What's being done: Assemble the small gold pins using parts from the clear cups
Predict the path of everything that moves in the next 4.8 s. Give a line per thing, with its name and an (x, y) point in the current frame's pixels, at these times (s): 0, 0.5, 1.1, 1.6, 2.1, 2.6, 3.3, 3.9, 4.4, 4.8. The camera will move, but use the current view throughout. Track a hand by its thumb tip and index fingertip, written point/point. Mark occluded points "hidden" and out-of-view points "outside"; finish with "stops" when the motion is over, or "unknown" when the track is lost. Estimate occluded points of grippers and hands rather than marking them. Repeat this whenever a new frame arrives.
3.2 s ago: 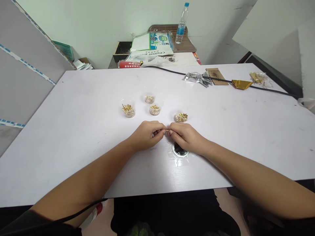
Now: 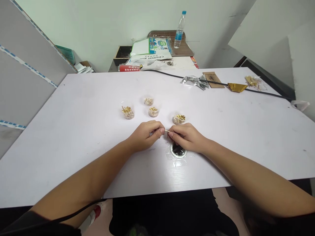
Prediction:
left hand: (163, 129)/(162, 135) (164, 130)/(162, 137) (163, 130)/(160, 139) (136, 116)/(133, 126) (114, 97)/(109, 111) (146, 109)/(150, 108) (150, 109)/(153, 109) (148, 107)/(152, 110) (153, 99)/(157, 103) (163, 93)/(165, 94)
right hand: (170, 133)/(172, 140) (172, 132)/(174, 142) (171, 133)/(174, 145) (171, 134)/(174, 143) (173, 135)/(172, 143) (181, 133)/(176, 139) (181, 116)/(178, 116) (179, 111)/(175, 113) (175, 107)/(174, 108) (179, 104)/(177, 108)

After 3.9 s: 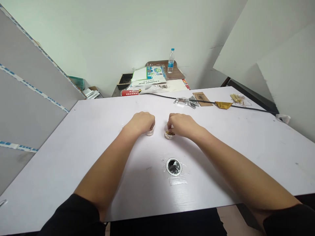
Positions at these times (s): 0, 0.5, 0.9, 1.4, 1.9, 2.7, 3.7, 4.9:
small gold pin: hidden hidden (165, 127) (157, 143) (160, 140) (160, 139) (160, 143) (159, 144)
left hand: (145, 128)/(149, 130) (149, 121)/(153, 124) (155, 119)/(157, 119) (155, 138)/(153, 139) (157, 143)/(157, 141) (157, 142)/(157, 141) (158, 141)/(158, 145) (159, 144)/(158, 149)
right hand: (173, 130)/(170, 131) (168, 127)/(168, 129) (169, 127)/(168, 130) (157, 142)/(159, 146) (161, 138)/(163, 141) (162, 137)/(163, 140) (161, 145)/(159, 146) (161, 145)/(159, 145)

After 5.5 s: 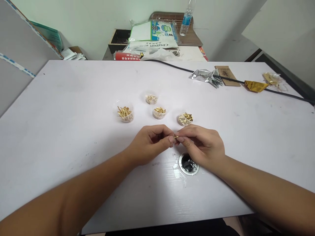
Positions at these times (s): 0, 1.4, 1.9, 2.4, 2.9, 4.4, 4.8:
small gold pin: (176, 137) (174, 135) (174, 134) (174, 136) (174, 134) (180, 143) (181, 143)
left hand: (176, 138)/(173, 144) (169, 138)/(173, 143) (168, 137)/(171, 140) (170, 137)/(172, 142) (169, 138)/(172, 141) (179, 145)/(177, 147) (178, 145)/(177, 147)
right hand: (181, 136)/(177, 141) (176, 137)/(173, 140) (176, 137)/(173, 132) (179, 137)/(179, 138) (178, 137)/(178, 139) (185, 146)/(183, 150) (186, 145)/(184, 151)

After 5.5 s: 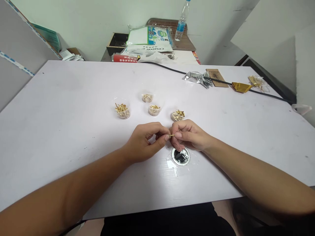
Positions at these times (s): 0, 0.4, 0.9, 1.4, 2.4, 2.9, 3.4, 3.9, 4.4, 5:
right hand: (174, 134)/(176, 141) (174, 134)/(178, 141) (173, 135)/(178, 141) (172, 135)/(175, 142) (172, 134)/(173, 144) (174, 136)/(173, 147) (174, 138)/(175, 149) (174, 138)/(179, 150) (174, 137)/(178, 149) (175, 134)/(176, 146)

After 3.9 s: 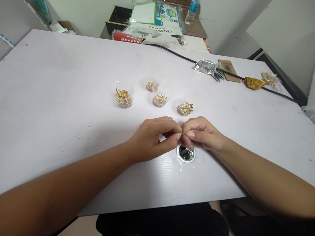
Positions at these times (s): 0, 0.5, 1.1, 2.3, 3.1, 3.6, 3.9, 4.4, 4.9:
small gold pin: (184, 134) (183, 132) (183, 130) hidden hidden hidden hidden (171, 121) (171, 123)
left hand: (176, 136)/(180, 142) (176, 135)/(180, 140) (175, 132)/(178, 138) (152, 68)/(155, 72) (148, 78)/(150, 82) (148, 76)/(151, 81) (163, 59)/(164, 59) (169, 105)/(166, 104) (172, 114)/(163, 115)
right hand: (186, 134)/(188, 147) (185, 132)/(187, 145) (187, 129)/(185, 143) (177, 141)/(195, 142) (166, 139)/(167, 139) (166, 137)/(164, 137) (168, 130)/(168, 134) (176, 122)/(173, 125) (176, 124)/(173, 127)

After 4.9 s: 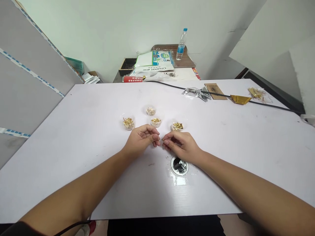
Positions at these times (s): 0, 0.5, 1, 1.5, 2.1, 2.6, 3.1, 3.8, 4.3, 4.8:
thin gold pin tip: hidden (157, 135) (160, 137) (160, 139) (160, 140) (160, 141) (160, 141) (160, 141) stops
left hand: (161, 134)/(157, 135) (158, 132)/(154, 137) (161, 137)/(161, 137) (160, 139)/(158, 142) stops

